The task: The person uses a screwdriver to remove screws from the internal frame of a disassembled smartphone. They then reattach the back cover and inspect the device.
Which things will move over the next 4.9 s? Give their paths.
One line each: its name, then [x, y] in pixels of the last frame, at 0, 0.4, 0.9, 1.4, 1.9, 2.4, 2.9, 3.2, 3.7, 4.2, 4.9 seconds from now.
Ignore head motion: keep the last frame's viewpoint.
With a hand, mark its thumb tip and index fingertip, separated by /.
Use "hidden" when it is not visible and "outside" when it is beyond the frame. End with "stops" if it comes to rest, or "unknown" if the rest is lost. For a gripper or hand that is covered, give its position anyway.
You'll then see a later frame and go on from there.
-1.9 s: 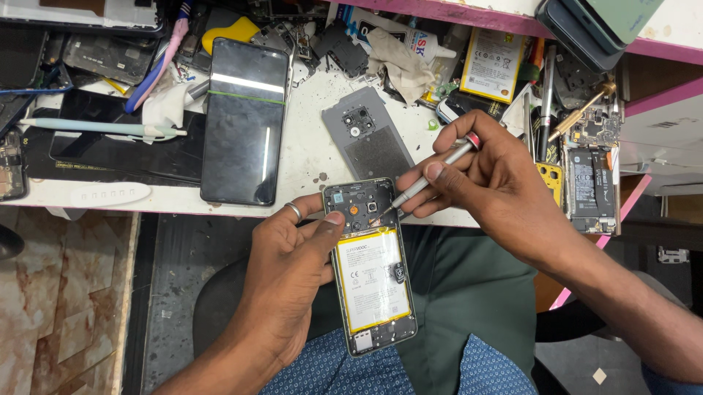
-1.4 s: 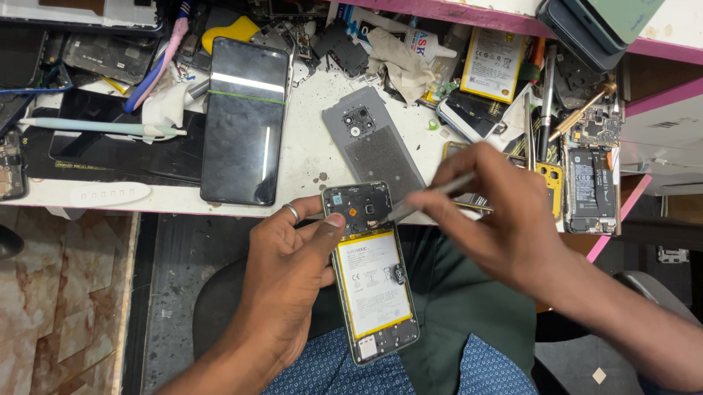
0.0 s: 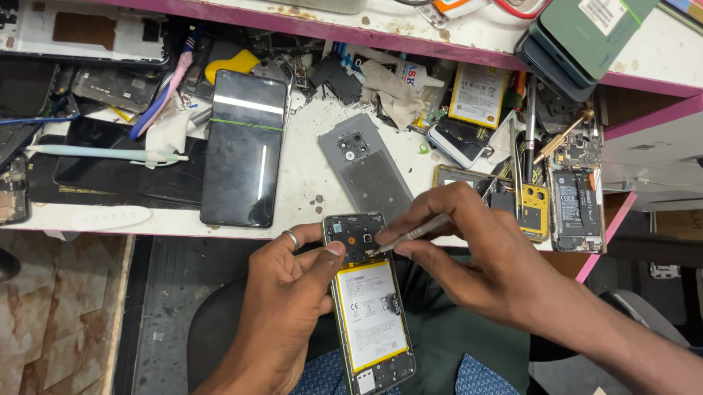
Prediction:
opened smartphone with yellow-edged battery: [368, 306] [360, 304] [358, 304] [356, 301] [353, 293] [356, 293] [354, 292] stops
silver screwdriver with red cap: [421, 230] [420, 179] [401, 182] [407, 174] [428, 176] stops
left hand: [343, 240]/[346, 232] [333, 246]/[339, 240] [334, 242]/[338, 237] [333, 242]/[338, 233] [328, 243]/[334, 231] [329, 236]/[334, 228] [329, 236]/[331, 226] [330, 237]/[331, 226] [331, 236]/[332, 227] [330, 241]/[334, 231] [328, 243]/[334, 231]
right hand: [405, 254]/[414, 220] [436, 181]/[445, 176] [412, 192]/[413, 186] [420, 183]/[422, 174] [437, 166]/[442, 159] [431, 169]/[433, 160] [431, 171]/[434, 160] unknown

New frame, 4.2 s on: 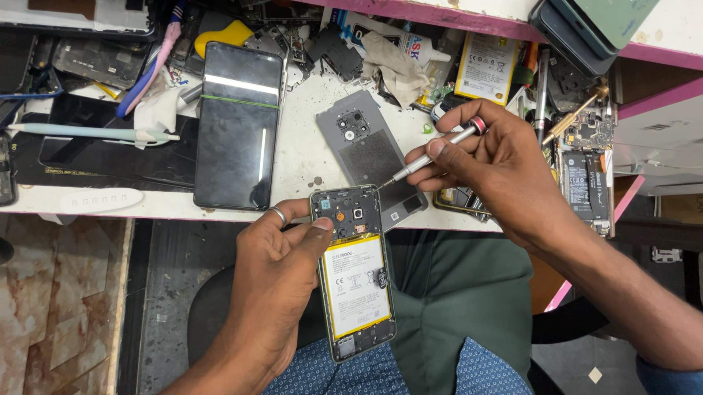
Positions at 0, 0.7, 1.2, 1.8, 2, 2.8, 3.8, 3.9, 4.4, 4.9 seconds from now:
silver screwdriver with red cap: [431, 156] [431, 155] [431, 155] [432, 153] [432, 154] [434, 155] [433, 157] [434, 156] [451, 154] [457, 145]
left hand: [332, 222]/[336, 212] [330, 224]/[336, 212] [337, 225]/[342, 207] [336, 224]/[339, 213] [338, 222]/[342, 212] [347, 226]/[349, 210] [348, 231]/[350, 204] [346, 230]/[346, 204] [323, 216]/[330, 202] [324, 207]/[334, 206]
right hand: [438, 142]/[437, 132] [437, 142]/[437, 132] [435, 140]/[439, 130] [438, 138]/[443, 130] [437, 140]/[443, 130] [436, 140]/[445, 129] [437, 137]/[443, 130] [439, 136]/[445, 130] [458, 127]/[465, 131] [470, 126]/[481, 118]

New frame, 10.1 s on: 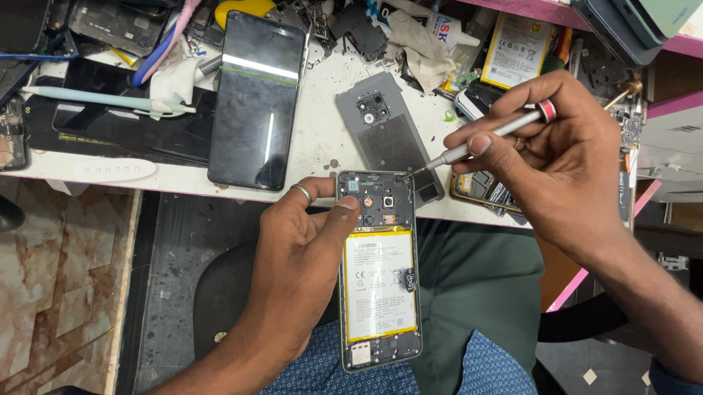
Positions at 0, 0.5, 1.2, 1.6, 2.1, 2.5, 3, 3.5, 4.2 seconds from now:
opened smartphone with yellow-edged battery: [379, 270] [379, 269] [378, 268] [375, 270] [369, 280] [373, 285] stops
silver screwdriver with red cap: [480, 143] [481, 143] [481, 140] [479, 143] [479, 165] [485, 163] [480, 164] stops
left hand: [354, 204]/[362, 199] [353, 204]/[362, 198] [352, 203]/[360, 195] [359, 204]/[363, 199] [377, 202]/[379, 221] [376, 200]/[370, 218] [377, 201]/[379, 218] [371, 200]/[378, 214] [371, 197]/[377, 217]
right hand: [481, 137]/[501, 108] [484, 136]/[504, 108] [483, 133]/[501, 107] [478, 137]/[498, 109] [474, 159]/[500, 126] [490, 151]/[516, 120] [480, 152]/[504, 124] [481, 149]/[505, 121] [476, 147]/[501, 118]

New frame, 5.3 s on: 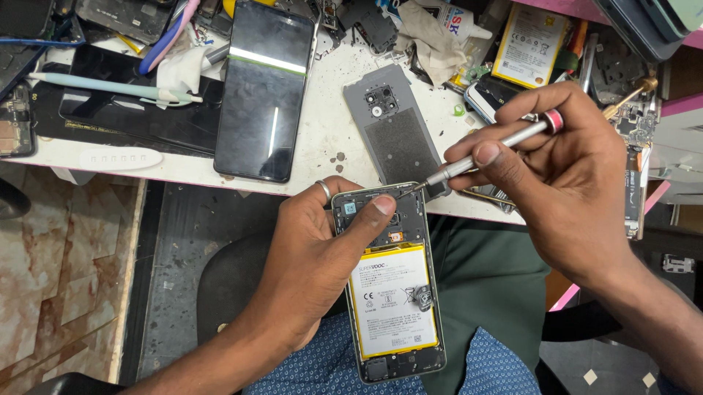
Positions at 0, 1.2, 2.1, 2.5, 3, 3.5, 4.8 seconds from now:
opened smartphone with yellow-edged battery: [388, 283] [391, 296] [393, 286] [390, 290] [392, 284] [395, 286] [384, 308]
silver screwdriver with red cap: [480, 158] hidden [461, 205] [456, 220] [483, 198] [485, 198] [466, 217]
left hand: [387, 201]/[386, 211] [391, 206]/[409, 227] [380, 195]/[403, 216] [380, 201]/[402, 221] [398, 211]/[413, 228] [399, 211]/[413, 233] [408, 238]/[401, 241]
right hand: [490, 144]/[505, 120] [419, 223]/[416, 207] [435, 216]/[428, 191] [426, 221]/[419, 203] [429, 222]/[413, 205] [438, 221]/[420, 206] [432, 220]/[405, 210]

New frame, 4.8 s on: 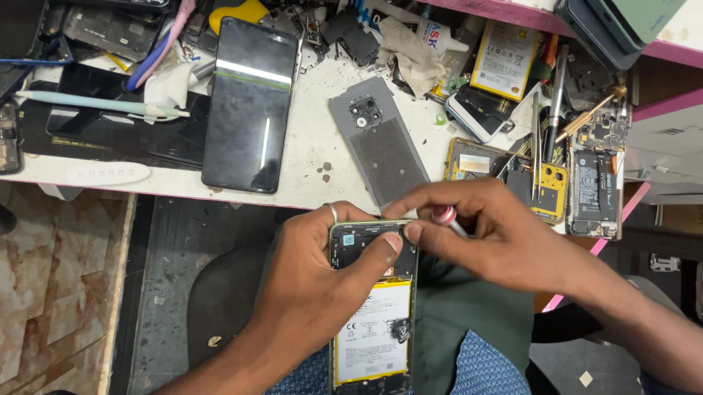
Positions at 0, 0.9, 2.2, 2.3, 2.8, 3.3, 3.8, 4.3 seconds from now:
opened smartphone with yellow-edged battery: [372, 313] [372, 309] [371, 322] [371, 323] [369, 322] [420, 322] [507, 313] [508, 305]
silver screwdriver with red cap: [450, 222] [496, 238] [427, 258] [419, 257] [392, 253] [600, 229] [563, 321] [563, 318]
left hand: [395, 244]/[388, 247] [387, 241]/[386, 248] [384, 260]/[382, 264] [389, 250]/[392, 248] [382, 252]/[383, 257] [447, 262]/[440, 270] [520, 228]/[527, 238] [515, 223]/[520, 233]
right hand: [417, 226]/[392, 216] [469, 239]/[527, 199] [413, 300]/[425, 254] [416, 309]/[422, 260] [432, 293]/[431, 269] [583, 215]/[618, 195] [552, 384]/[537, 349] [527, 334]/[522, 353]

